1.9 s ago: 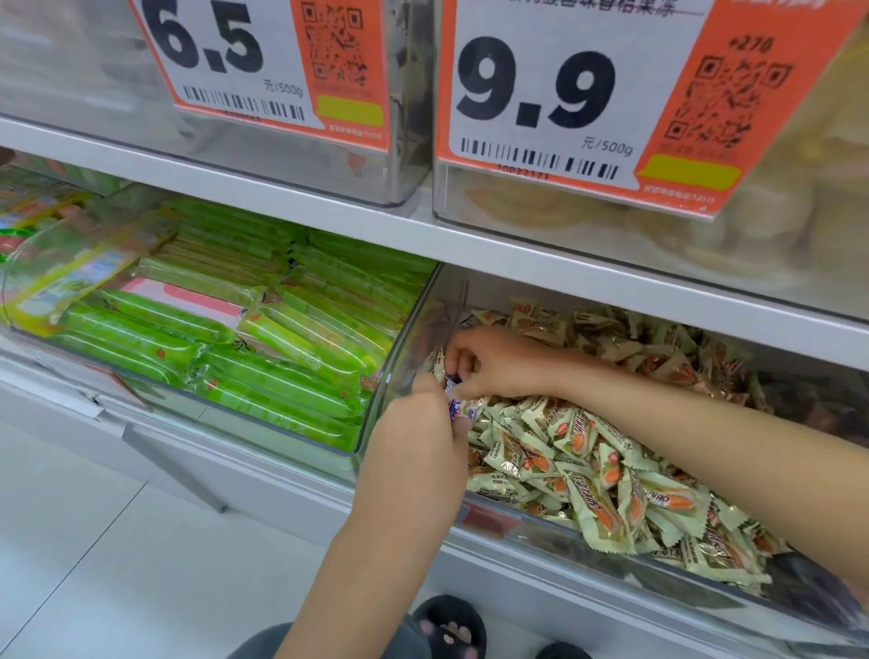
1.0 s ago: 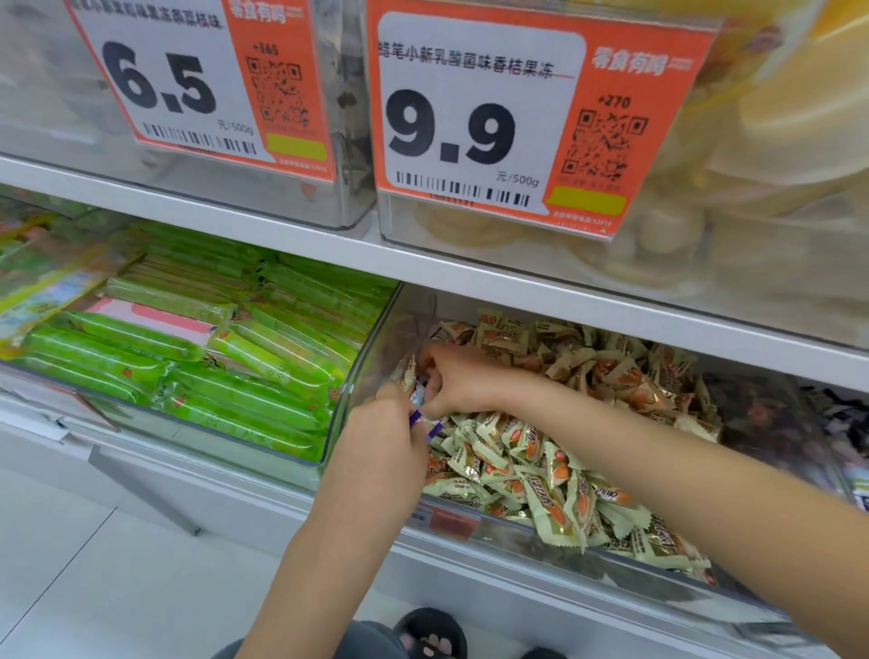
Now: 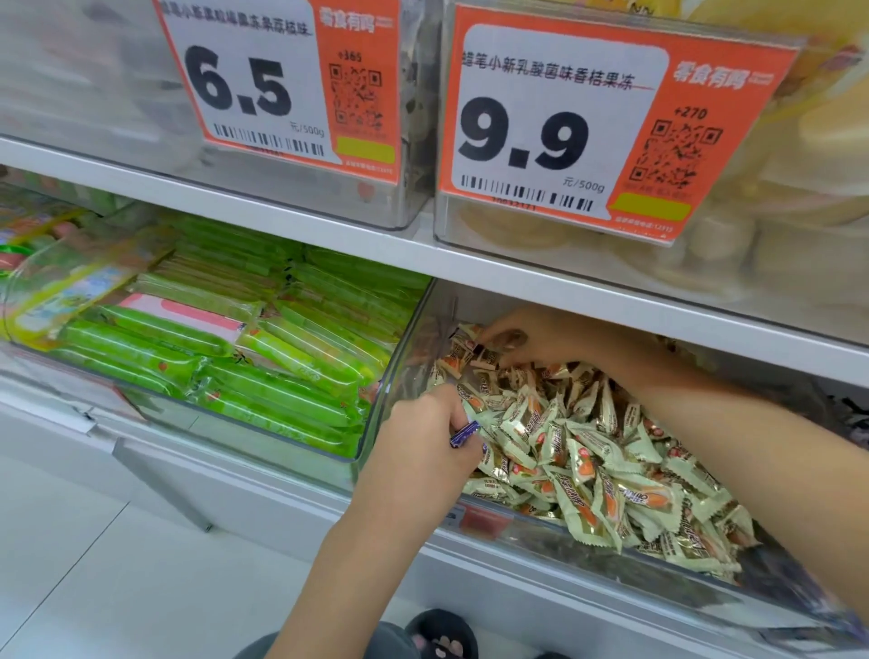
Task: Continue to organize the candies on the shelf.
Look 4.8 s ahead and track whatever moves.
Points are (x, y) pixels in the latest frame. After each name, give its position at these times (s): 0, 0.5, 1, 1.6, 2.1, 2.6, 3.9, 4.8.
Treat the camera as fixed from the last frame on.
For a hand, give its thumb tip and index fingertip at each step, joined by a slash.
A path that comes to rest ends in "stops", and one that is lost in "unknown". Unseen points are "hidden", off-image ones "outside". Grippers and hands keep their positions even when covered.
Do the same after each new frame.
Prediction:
purple and white wrapped candy: (463, 435) (464, 435) (456, 411) (611, 406) hidden hidden hidden hidden
left hand: (476, 427)/(461, 434) (479, 427)/(459, 433) (462, 419)/(457, 387) (604, 422)/(596, 377) (617, 463)/(601, 405) (568, 472)/(555, 393) (539, 414)/(530, 358) (496, 388)/(519, 363)
right hand: (502, 364)/(480, 338) (477, 388)/(451, 326) (482, 365)/(472, 358) (586, 404)/(590, 392) outside/(867, 445) (545, 406)/(525, 374) (587, 445)/(574, 403) (594, 447)/(582, 407)

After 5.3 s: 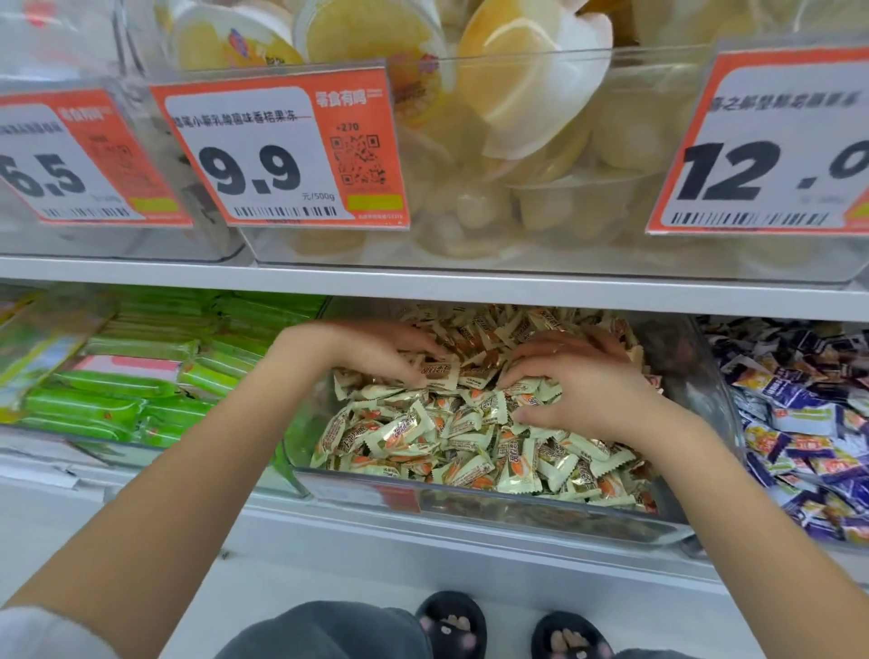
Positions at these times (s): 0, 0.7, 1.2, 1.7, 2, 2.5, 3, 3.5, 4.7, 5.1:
left hand: (429, 386)/(450, 352) (426, 408)/(467, 364) (421, 368)/(444, 320) (458, 439)/(468, 397) (440, 375)/(455, 344) (570, 476)/(572, 355) (441, 363)/(456, 314) (535, 491)/(548, 404) (601, 377)/(596, 344) (527, 383)/(529, 322)
right hand: (502, 410)/(492, 379) (506, 414)/(495, 379) (509, 413)/(498, 379) (507, 410)/(495, 380) (510, 411)/(498, 384) (560, 353)/(557, 365) (528, 466)/(508, 366) (569, 416)/(551, 369) (616, 350)/(586, 342) (535, 427)/(561, 356)

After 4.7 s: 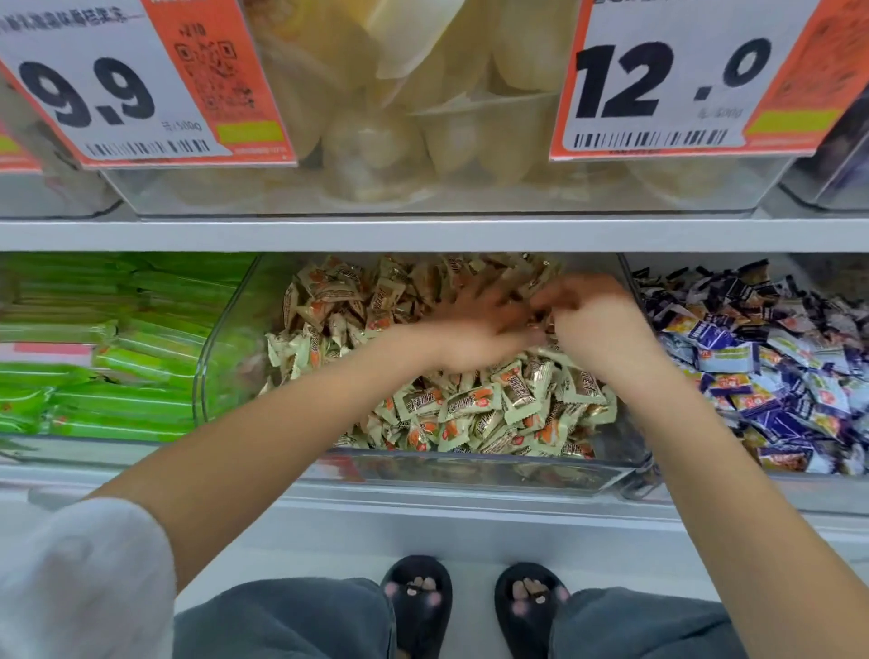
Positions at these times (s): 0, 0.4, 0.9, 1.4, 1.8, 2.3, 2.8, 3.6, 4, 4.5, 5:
left hand: (542, 333)/(540, 302) (467, 342)/(469, 281) (364, 346)/(340, 282) (427, 364)/(409, 304) (649, 383)/(628, 283) (645, 349)/(692, 281) (642, 359)/(697, 290) (645, 375)/(697, 302) (644, 375)/(691, 302) (648, 370)/(694, 300) (666, 401)/(640, 303)
right hand: (555, 305)/(527, 299) (479, 387)/(505, 316) (343, 352)/(333, 302) (451, 324)/(473, 273) (685, 325)/(684, 287) (758, 309)/(749, 271) (713, 322)/(706, 278) (686, 304)/(703, 279) (672, 274)/(668, 276) (652, 366)/(666, 323) (635, 398)/(623, 348)

